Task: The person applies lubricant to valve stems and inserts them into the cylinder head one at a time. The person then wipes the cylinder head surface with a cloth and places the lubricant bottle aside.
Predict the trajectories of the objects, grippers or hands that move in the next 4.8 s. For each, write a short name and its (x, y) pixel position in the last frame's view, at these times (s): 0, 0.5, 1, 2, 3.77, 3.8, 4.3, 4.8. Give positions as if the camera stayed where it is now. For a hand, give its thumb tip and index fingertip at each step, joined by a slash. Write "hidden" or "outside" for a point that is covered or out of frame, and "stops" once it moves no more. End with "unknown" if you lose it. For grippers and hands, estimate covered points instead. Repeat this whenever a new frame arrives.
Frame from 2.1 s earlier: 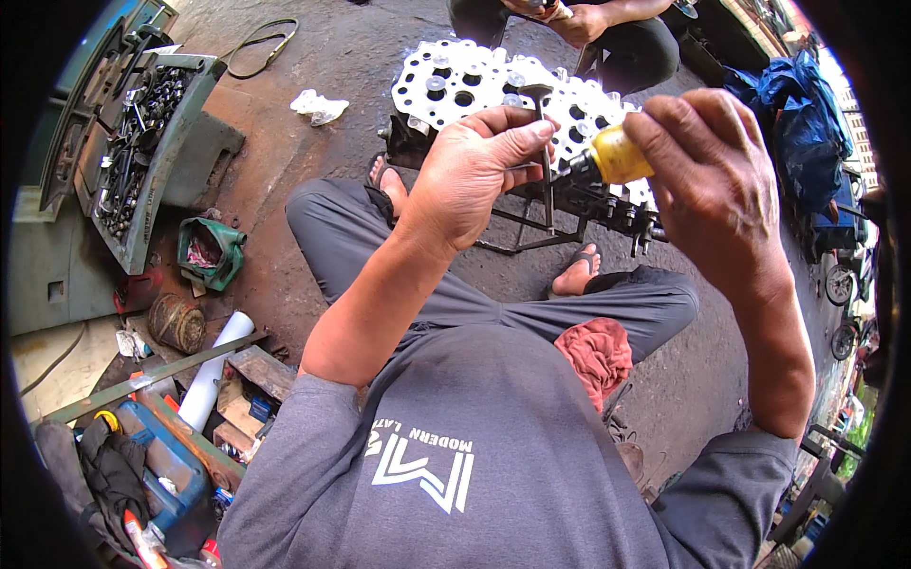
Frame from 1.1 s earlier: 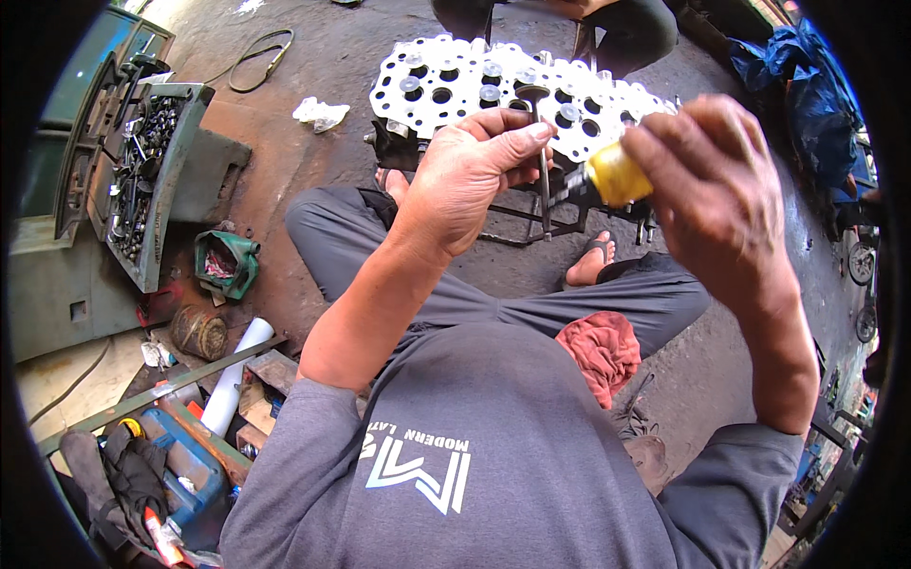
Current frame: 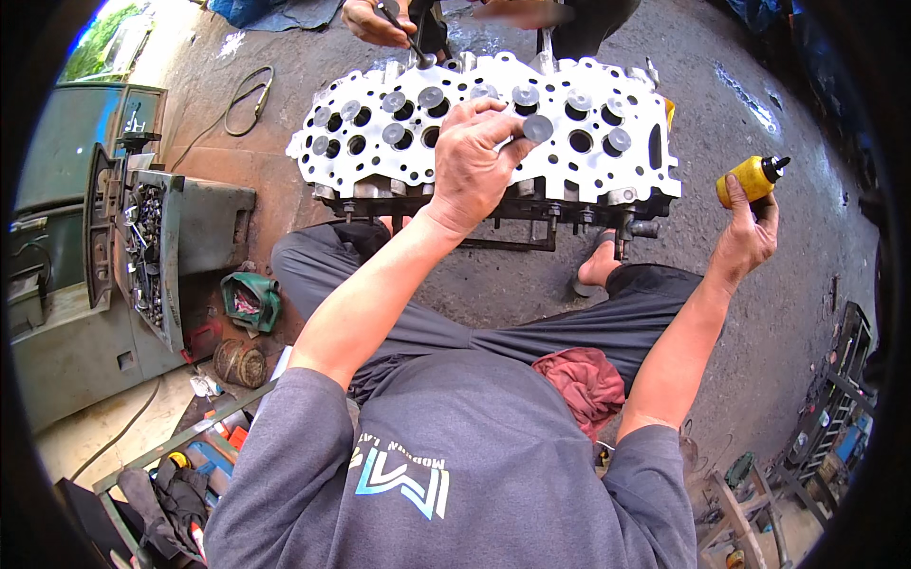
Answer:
yellow lubricant bottle with black nozzle: (749, 181) (744, 179) (744, 182) (519, 215) (538, 268) (555, 266) (593, 273) (599, 271)
steel engine valve: hidden hidden (432, 57) (352, 170) (401, 231) (404, 240) (424, 104) (442, 125)
left hand: (532, 145)/(527, 129) (532, 161)/(489, 108) (497, 158)/(477, 118) (346, 164)/(353, 133) (419, 237)/(416, 233) (422, 240)/(417, 233) (437, 121)/(424, 110) (448, 137)/(436, 130)
right hand: (733, 174)/(753, 175) (728, 174)/(748, 175) (729, 176)/(748, 176) (583, 219)/(521, 169) (572, 283)/(540, 235) (581, 283)/(557, 236) (586, 295)/(603, 253) (590, 294)/(608, 252)

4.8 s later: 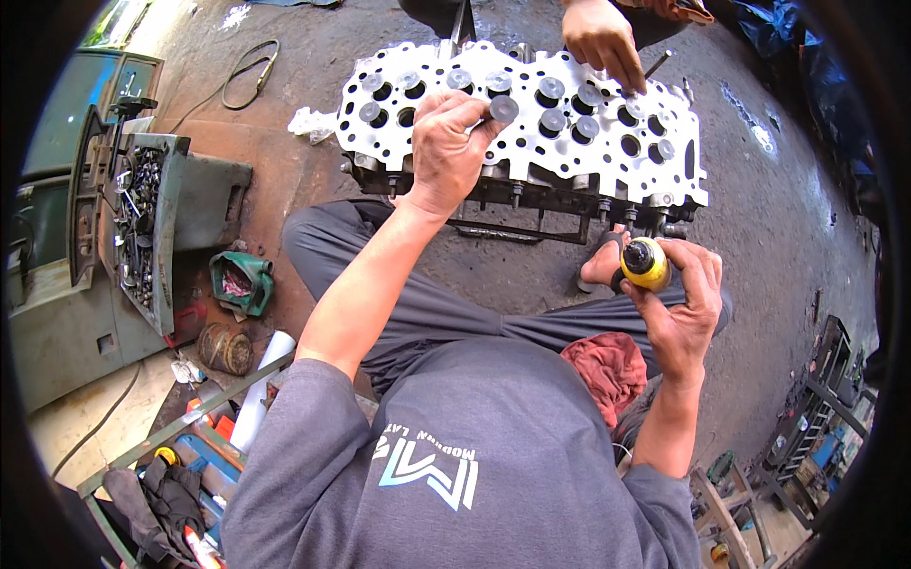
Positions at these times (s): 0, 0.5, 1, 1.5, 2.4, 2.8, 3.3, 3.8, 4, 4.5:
yellow lubricant bottle with black nozzle: (645, 263) (642, 259) (664, 272) (695, 258) (559, 197) (567, 224) (604, 189) (814, 158) (781, 174) (776, 163)
steel engine valve: (653, 68) (653, 68) (651, 66) (391, 18) (457, 212) (466, 222) (516, 222) (576, 187) (656, 127) (633, 132)
left hand: (504, 122)/(493, 114) (512, 152)/(478, 116) (615, 27)/(635, 56) (422, 54)/(406, 20) (459, 150)/(491, 142) (468, 159)/(499, 152) (513, 169)/(538, 166) (571, 204)/(567, 191) (642, 145)/(638, 127) (626, 145)/(623, 132)
right hand: (632, 283)/(657, 246) (629, 283)/(655, 242) (641, 294)/(678, 256) (674, 279)/(709, 243) (643, 190)/(577, 148) (656, 210)/(586, 171) (674, 193)/(621, 153) (798, 150)/(816, 156) (773, 159)/(788, 167) (765, 154)/(779, 162)

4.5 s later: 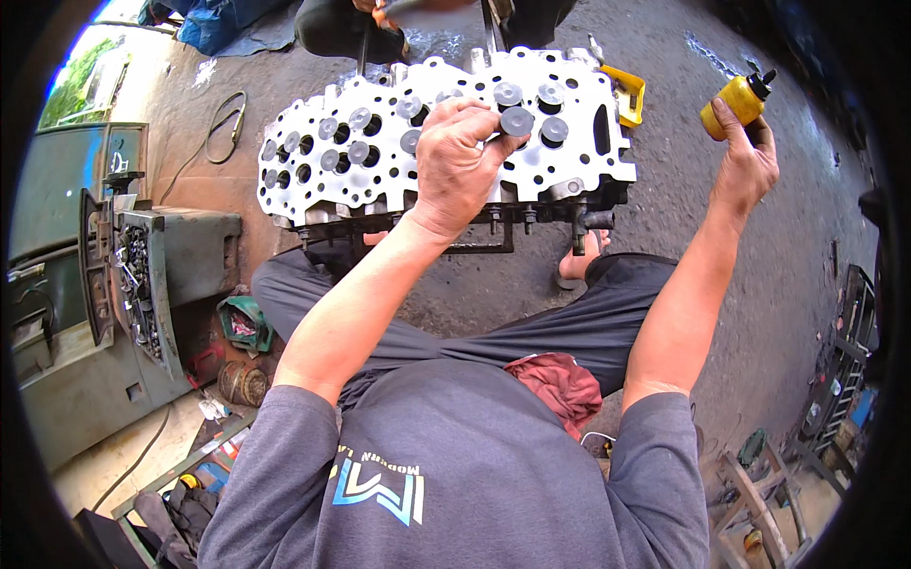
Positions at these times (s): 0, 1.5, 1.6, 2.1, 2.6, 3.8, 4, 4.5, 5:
yellow lubricant bottle with black nozzle: (736, 105) (728, 112) (734, 120) (733, 165) (728, 162) (718, 160) (717, 158) (722, 159) (736, 167)
steel engine valve: hidden hidden hidden hidden hidden hidden (238, 133) (238, 133) (270, 114)
left hand: (522, 138)/(514, 124) (382, 283)/(381, 292) (371, 285)/(374, 295) (341, 275)/(347, 269) (354, 283)/(364, 278) (366, 286)/(374, 287) (320, 260)/(323, 257) (263, 131)/(262, 121) (281, 85)/(305, 79)
right hand: (717, 97)/(741, 103) (716, 104)/(736, 106) (722, 113)/(740, 114) (721, 159)/(736, 159) (717, 156)/(730, 158) (708, 154)/(722, 156) (708, 152)/(720, 154) (712, 152)/(724, 154) (731, 166)/(743, 164)

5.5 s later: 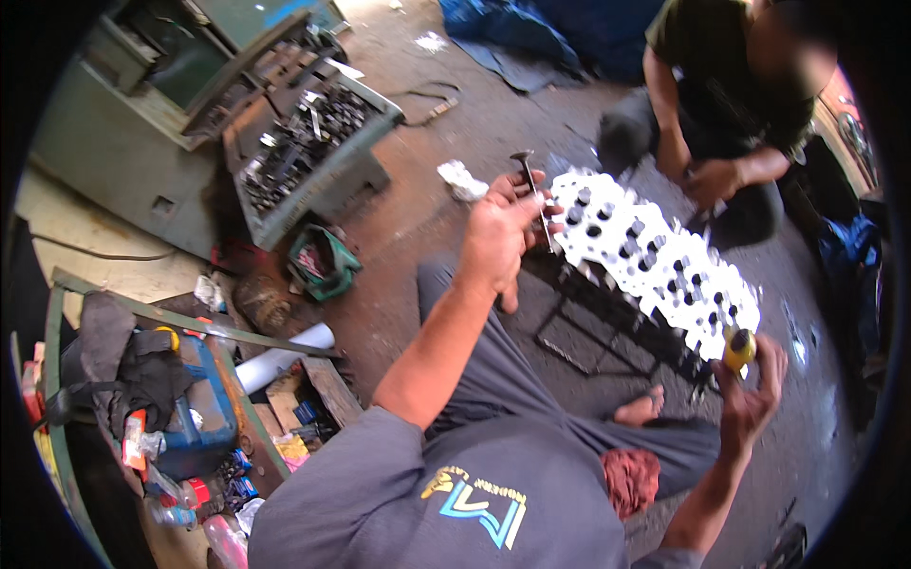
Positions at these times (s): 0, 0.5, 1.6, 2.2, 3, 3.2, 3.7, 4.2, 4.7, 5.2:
yellow lubricant bottle with black nozzle: (739, 350) (659, 322) (652, 337) (728, 356) (697, 374) (694, 371) (684, 362) (678, 308) (416, 258) (378, 362)
steel engine valve: (537, 199) (596, 284) (616, 298) (605, 308) (597, 213) (599, 228) stops
left hand: (534, 184)/(537, 170) (607, 238)/(616, 241) (627, 263)/(636, 262) (598, 319)/(600, 308) (595, 231)/(590, 216) (597, 246)/(571, 195) (616, 254)/(601, 217) (600, 256)/(593, 229) (474, 278)/(447, 248) (377, 354)/(383, 368)
right hand: (727, 365)/(751, 338) (713, 321)/(694, 285) (715, 325)/(692, 291) (723, 373)/(745, 342) (681, 393)/(707, 370) (679, 391)/(703, 367) (661, 383)/(690, 356) (653, 337)/(678, 305) (466, 271)/(462, 231) (424, 318)/(415, 300)

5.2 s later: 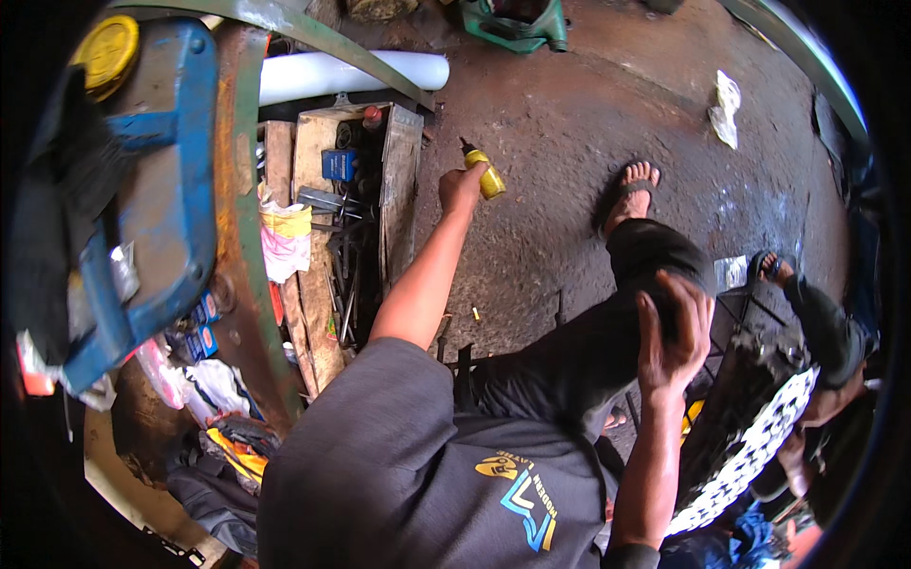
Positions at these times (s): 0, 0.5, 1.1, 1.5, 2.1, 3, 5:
yellow lubricant bottle with black nozzle: (483, 172) (443, 134) (432, 123) (425, 117) (433, 123) hidden hidden
steel engine valve: (803, 408) (803, 408) (803, 408) (803, 408) (803, 408) (803, 408) (791, 393)
red cloth rag: (583, 528) (583, 528) (583, 528) (583, 528) (583, 528) (632, 511) (584, 382)
left hand: (488, 162)/(477, 176) (450, 126)/(443, 146) (433, 133)/(429, 134) (443, 135)/(442, 139) (483, 134)/(476, 128) (655, 496)/(649, 498) (752, 310)/(765, 327)
right hand: (641, 297)/(662, 273) (635, 292)/(635, 271) (621, 285)/(617, 265) (618, 286)/(618, 263) (575, 397)/(592, 377) (605, 522)/(618, 520) (792, 406)/(793, 398)

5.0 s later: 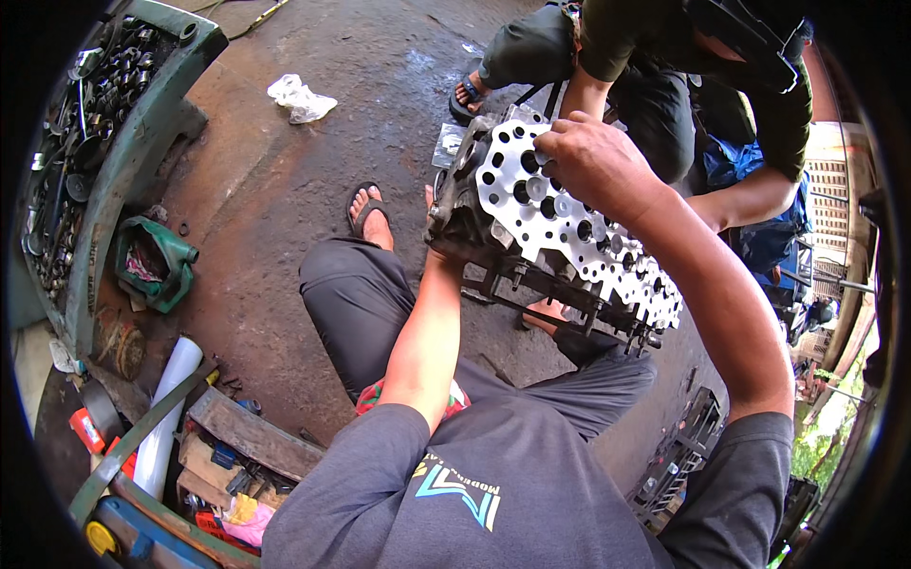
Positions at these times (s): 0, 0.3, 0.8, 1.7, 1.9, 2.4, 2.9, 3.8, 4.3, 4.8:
left hand: (442, 179)/(483, 155) (422, 187)/(474, 157) (493, 207)/(484, 166) (496, 213)/(482, 170) (500, 212)/(487, 169) (507, 212)/(492, 167) (508, 214)/(491, 166) (486, 221)/(486, 187) (488, 219)/(488, 184) (486, 217)/(483, 179)
right hand: (560, 157)/(552, 152) (557, 157)/(549, 148) (555, 156)/(548, 152) (562, 161)/(530, 129) (582, 174)/(562, 147) (569, 179)/(573, 169) (584, 183)/(561, 154) (529, 198)/(533, 195) (566, 210)/(553, 191) (560, 208)/(556, 197)

